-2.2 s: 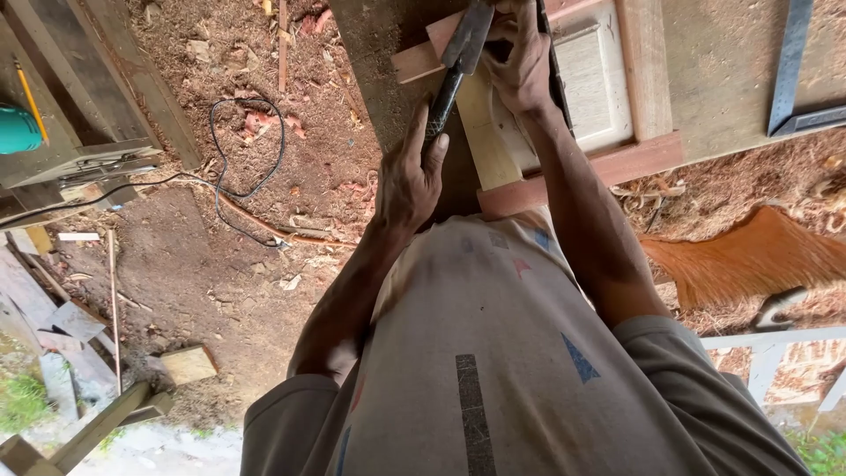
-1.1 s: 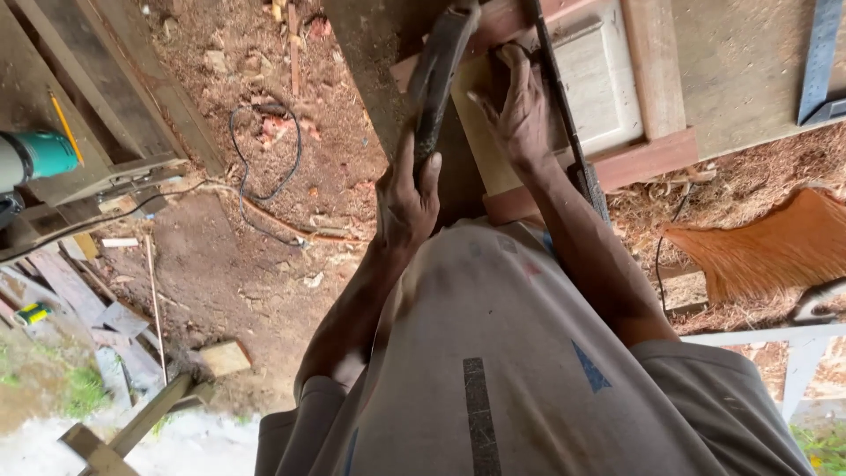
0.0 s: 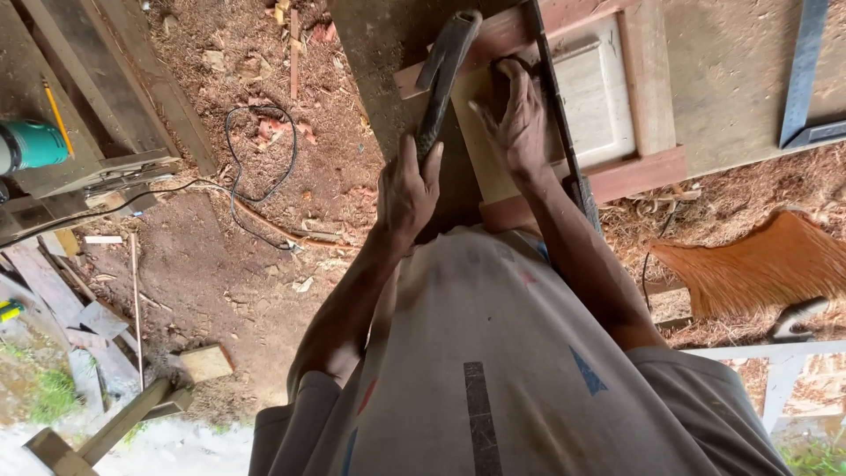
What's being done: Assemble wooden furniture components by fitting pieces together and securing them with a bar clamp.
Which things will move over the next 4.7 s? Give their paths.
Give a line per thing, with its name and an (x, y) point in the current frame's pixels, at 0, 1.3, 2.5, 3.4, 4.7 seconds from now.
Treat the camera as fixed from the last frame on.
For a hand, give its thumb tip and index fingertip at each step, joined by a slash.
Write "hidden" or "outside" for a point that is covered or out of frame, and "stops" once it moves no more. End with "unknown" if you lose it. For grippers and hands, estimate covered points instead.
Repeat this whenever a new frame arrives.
black claw hammer: (439, 98) (451, 156) (437, 164) (418, 127) (440, 113)
left hand: (441, 148)/(426, 132) (448, 181)/(435, 180) (438, 193)/(430, 202) (422, 176)/(409, 143) (442, 154)/(425, 124)
right hand: (466, 98)/(500, 62) outside (464, 34)/(457, 37) (460, 56)/(465, 52) (457, 84)/(495, 27)

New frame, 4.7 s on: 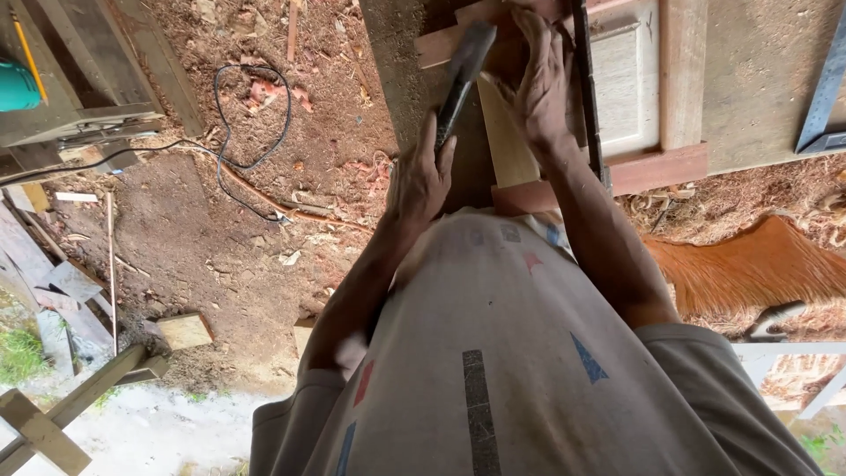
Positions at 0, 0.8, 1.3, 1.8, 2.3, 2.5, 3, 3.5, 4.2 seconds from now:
black claw hammer: (456, 98) (453, 88) (456, 78) (458, 98) (452, 113) (449, 117) (439, 147) (405, 232) (426, 180)
left hand: (455, 141)/(439, 107) (454, 129)/(435, 116) (456, 138)/(440, 121) (456, 135)/(441, 141) (453, 144)/(438, 147) (450, 146)/(434, 155) (447, 178)/(442, 166) (414, 260)/(411, 265) (431, 214)/(411, 202)
right hand: (474, 67)/(522, 10) (488, 70)/(520, 16) (509, 57)/(528, 14) outside outside outside outside (583, 149)/(576, 151) (775, 163)/(765, 164)

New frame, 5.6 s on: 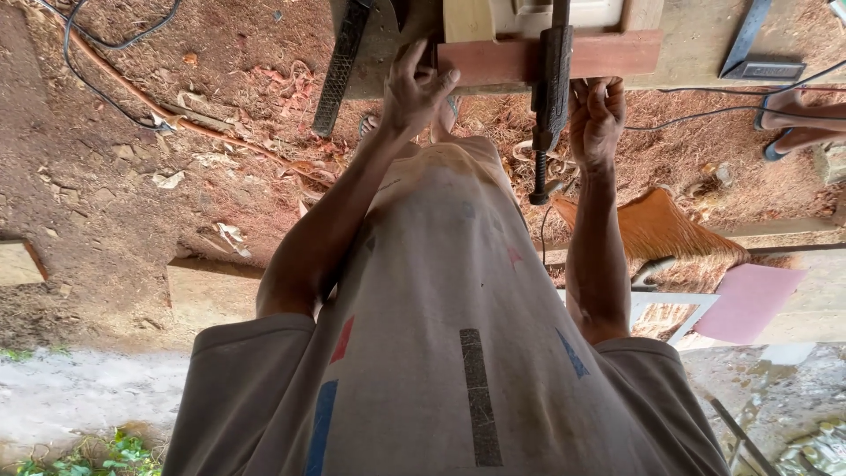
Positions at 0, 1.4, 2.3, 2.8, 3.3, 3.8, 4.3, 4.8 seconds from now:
black claw hammer: (349, 42) (368, 77) (429, 84) (401, 75) (419, 85) (443, 90) (447, 76) (450, 72)
left hand: (459, 70)/(423, 34) (358, 127)/(363, 100) (404, 122)/(411, 77) (382, 118)/(386, 72) (399, 124)/(406, 80) (422, 127)/(426, 79) (418, 114)/(423, 70) (416, 116)/(420, 74)
right hand: (596, 82)/(599, 76) (489, 45)/(485, 46) (482, 49)/(492, 50) (486, 50)/(492, 53) (479, 47)/(488, 55) (449, 69)/(508, 37) (469, 50)/(512, 41) (496, 63)/(504, 58)

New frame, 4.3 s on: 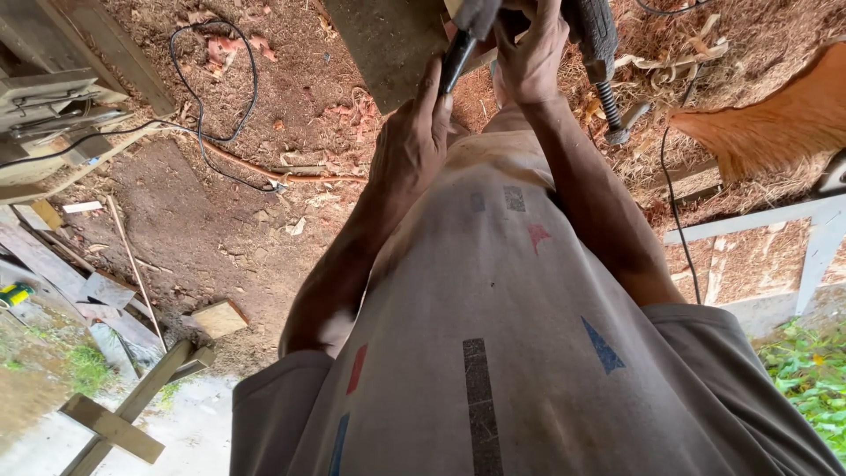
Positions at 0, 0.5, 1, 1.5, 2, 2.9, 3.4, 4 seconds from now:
black claw hammer: (461, 50) (457, 48) (451, 60) (448, 75) (445, 49) (459, 88) (454, 83) (427, 89)
left hand: (448, 101)/(438, 55) (444, 106)/(434, 62) (441, 130)/(421, 91) (445, 114)/(430, 74) (440, 103)/(424, 62) (460, 116)/(447, 96) (455, 116)/(441, 92) (424, 117)/(430, 107)
right hand: (487, 6)/outside (517, 6)/outside (518, 8)/outside (513, 3)/outside (524, 3)/outside outside outside outside

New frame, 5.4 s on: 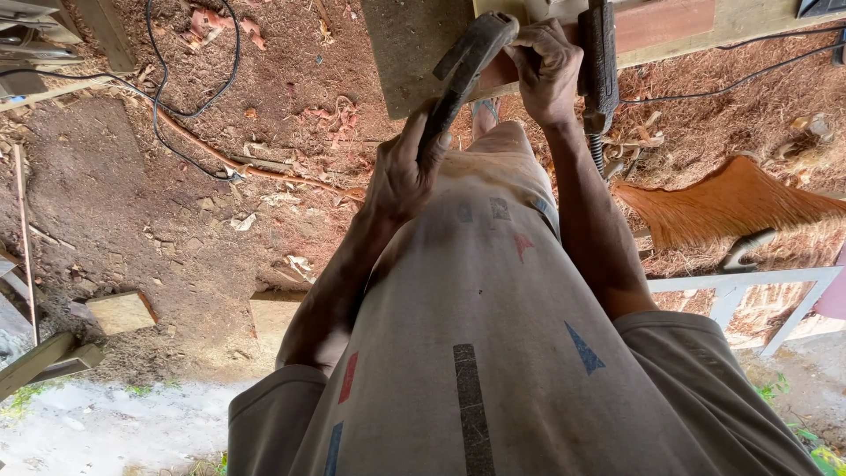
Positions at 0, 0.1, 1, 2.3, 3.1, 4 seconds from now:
black claw hammer: (453, 95) (457, 93) (471, 100) (470, 85) (460, 99) (441, 73)
left hand: (444, 138)/(442, 102) (449, 137)/(447, 98) (464, 129)/(456, 87) (462, 136)/(444, 103) (459, 131)/(445, 105) (438, 108)/(421, 102)
right hand: (505, 42)/(504, 39) (504, 40)/(504, 41) (508, 48)/(530, 30) (550, 24)/outside (548, 23)/outside outside

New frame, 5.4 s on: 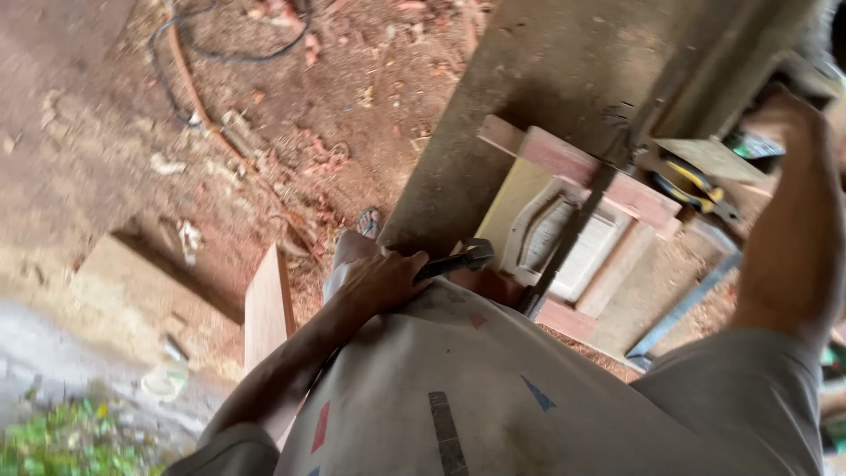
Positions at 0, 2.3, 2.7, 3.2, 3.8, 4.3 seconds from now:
black claw hammer: (440, 266) (582, 340) (455, 249) (449, 253) (454, 251) (447, 265)
left hand: (434, 277)/(415, 275) (559, 339)/(559, 328) (454, 267)/(432, 261) (444, 269)/(422, 264) (450, 265)/(427, 266) (435, 278)/(416, 266)
right hand: (739, 122)/(749, 112) outside outside (842, 10)/(836, 6) outside (616, 262)/(618, 266)

